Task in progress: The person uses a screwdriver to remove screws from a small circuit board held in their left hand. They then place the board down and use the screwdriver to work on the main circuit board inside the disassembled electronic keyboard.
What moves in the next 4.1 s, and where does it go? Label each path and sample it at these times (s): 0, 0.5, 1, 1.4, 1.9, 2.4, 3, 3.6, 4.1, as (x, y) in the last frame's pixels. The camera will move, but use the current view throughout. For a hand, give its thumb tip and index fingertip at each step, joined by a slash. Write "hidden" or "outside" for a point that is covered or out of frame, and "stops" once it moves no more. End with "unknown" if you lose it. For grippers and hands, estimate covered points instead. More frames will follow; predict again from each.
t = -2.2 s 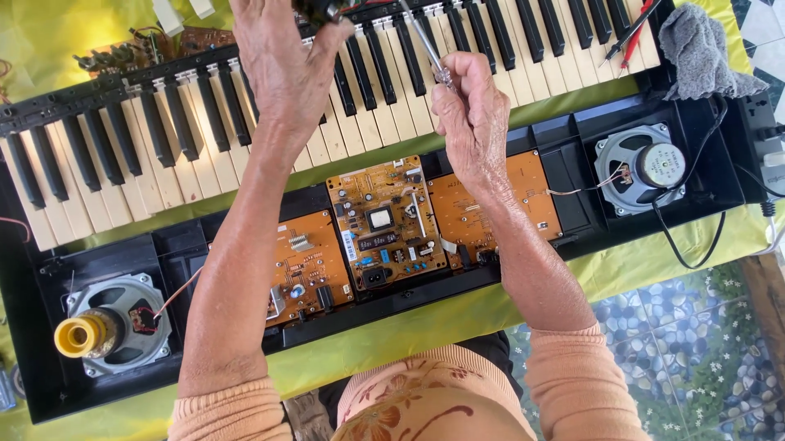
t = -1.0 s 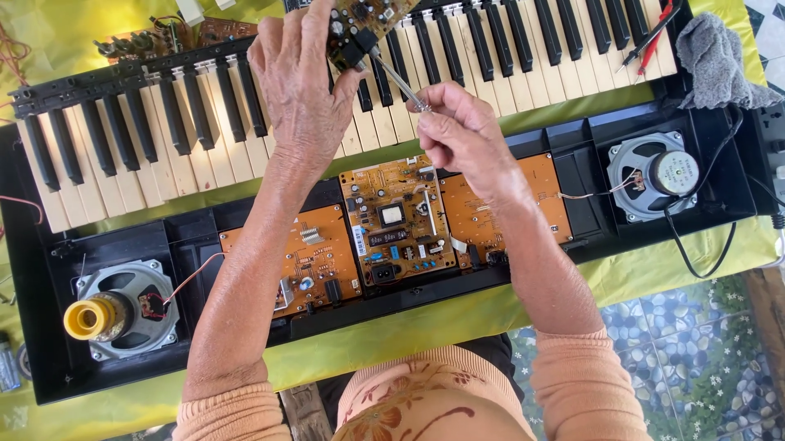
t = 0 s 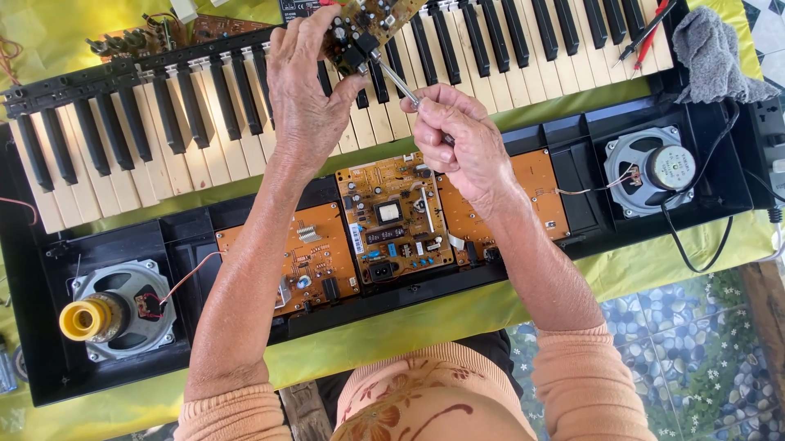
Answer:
small tan circuit board with black components: (370, 27) (361, 40) (367, 34) (367, 30) (376, 18) (393, 5) outside outside outside
clear-handled screwdriver: (412, 97) (410, 103) (412, 97) (406, 102) (411, 97) (417, 82) (493, 40) (466, 67) (479, 66)
left hand: (369, 81)/(340, 7) (367, 78)/outside (374, 78)/(326, 2) (364, 84)/(339, 18) (371, 72)/(342, 9) (378, 68)/(357, 1) outside outside outside
right hand: (423, 105)/(412, 108) (416, 109)/(406, 112) (415, 106)/(409, 102) (417, 110)/(402, 112) (420, 106)/(408, 106) (426, 92)/(414, 96) (501, 63)/(490, 63) (472, 84)/(474, 70) (486, 81)/(483, 61)

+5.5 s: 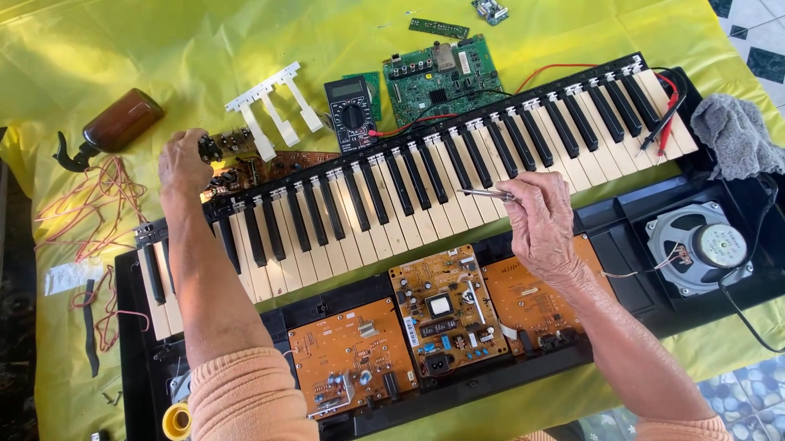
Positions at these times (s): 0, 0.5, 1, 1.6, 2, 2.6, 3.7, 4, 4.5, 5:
small tan circuit board with black components: (227, 145) (220, 165) stops
clear-handled screwdriver: (497, 195) (493, 198) (491, 185) (558, 258) (536, 322) (512, 325) (524, 317) stops
left hand: (198, 171)/(203, 138) (170, 161)/(185, 138) (240, 168)/(238, 142) (423, 323)/(418, 300) (482, 345)/(468, 276) (471, 324)/(446, 268) (465, 323)/(447, 261) (467, 323)/(445, 264) stops
right hand: (508, 197)/(499, 187) (498, 201)/(492, 184) (504, 197)/(503, 179) (558, 265)/(559, 250) (531, 328)/(529, 318) (507, 328)/(500, 317) (525, 325)/(522, 311) (533, 326)/(522, 313) (524, 323)/(521, 308) (526, 319)/(519, 308)

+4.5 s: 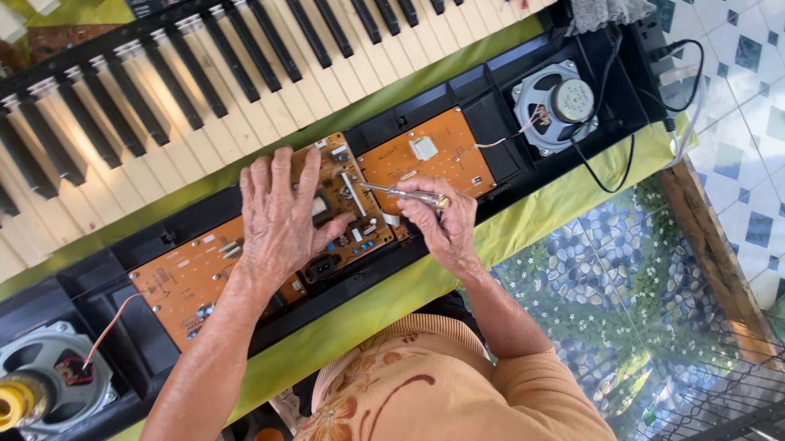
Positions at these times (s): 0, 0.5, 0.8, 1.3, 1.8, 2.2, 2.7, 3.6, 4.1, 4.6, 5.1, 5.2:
clear-handled screwdriver: (407, 195) (406, 194) (407, 201) (364, 216) (262, 201) (263, 197) (244, 222) (231, 198) (221, 198) (222, 198) (224, 200) (216, 201)
left hand: (349, 216)/(313, 152) (351, 216)/(311, 153) (347, 217)/(307, 157) (184, 246)/(182, 216) (206, 248)/(215, 235) (193, 242)/(198, 229) (248, 227)/(250, 220) (256, 207)/(239, 221) stops
right hand: (406, 199)/(403, 184) (408, 195)/(402, 186) (408, 202)/(405, 192) (365, 220)/(360, 205) (252, 201)/(248, 191) (255, 196)/(251, 190) (230, 237)/(236, 227) (214, 212)/(217, 206) (210, 211)/(204, 195) (209, 208)/(200, 194) (205, 207)/(212, 180) (199, 205)/(213, 185)

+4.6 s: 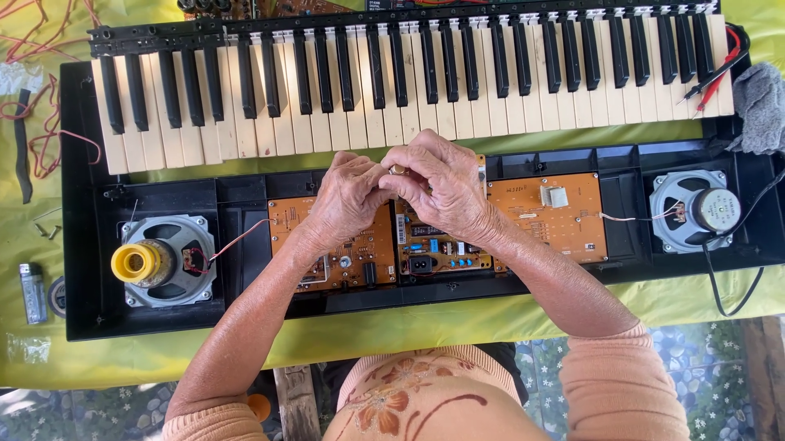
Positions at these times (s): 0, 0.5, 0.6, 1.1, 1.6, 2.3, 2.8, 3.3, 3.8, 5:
clear-handled screwdriver: (396, 170) (394, 173) (391, 171) (385, 173) (385, 177) (408, 176) (387, 184) stops
right hand: (382, 174)/(382, 160) (378, 173)/(392, 153) (381, 168)/(392, 157) (371, 166)/(390, 173) (380, 186)/(386, 183) (393, 178)/(409, 161) (372, 194)/(371, 166) (372, 187)/(360, 159) (369, 188)/(368, 163) (393, 170)/(372, 154)

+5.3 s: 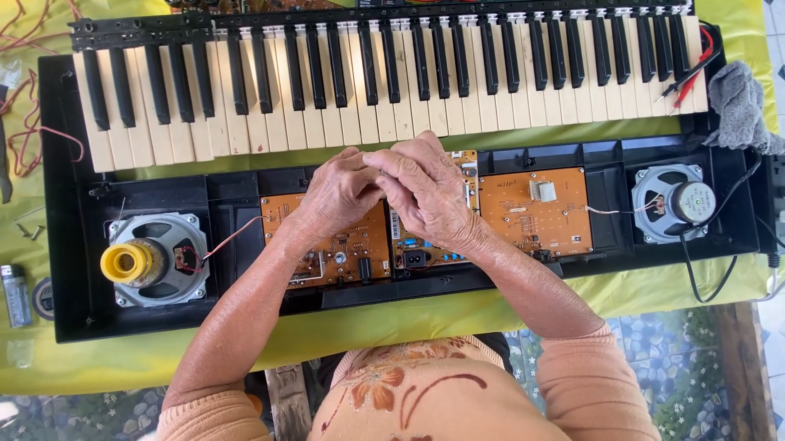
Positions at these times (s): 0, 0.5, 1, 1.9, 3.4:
clear-handled screwdriver: (384, 174) (387, 176) (392, 175) (434, 183) (425, 181)
left hand: (382, 184)/(371, 189) (377, 188)/(372, 190) (376, 192)/(372, 192) (383, 190)/(375, 186) (369, 173)/(362, 177)
right hand: (379, 175)/(368, 155) (395, 167)/(375, 145) (390, 176)/(379, 151) (430, 166)/(432, 163) (427, 170)/(427, 167)

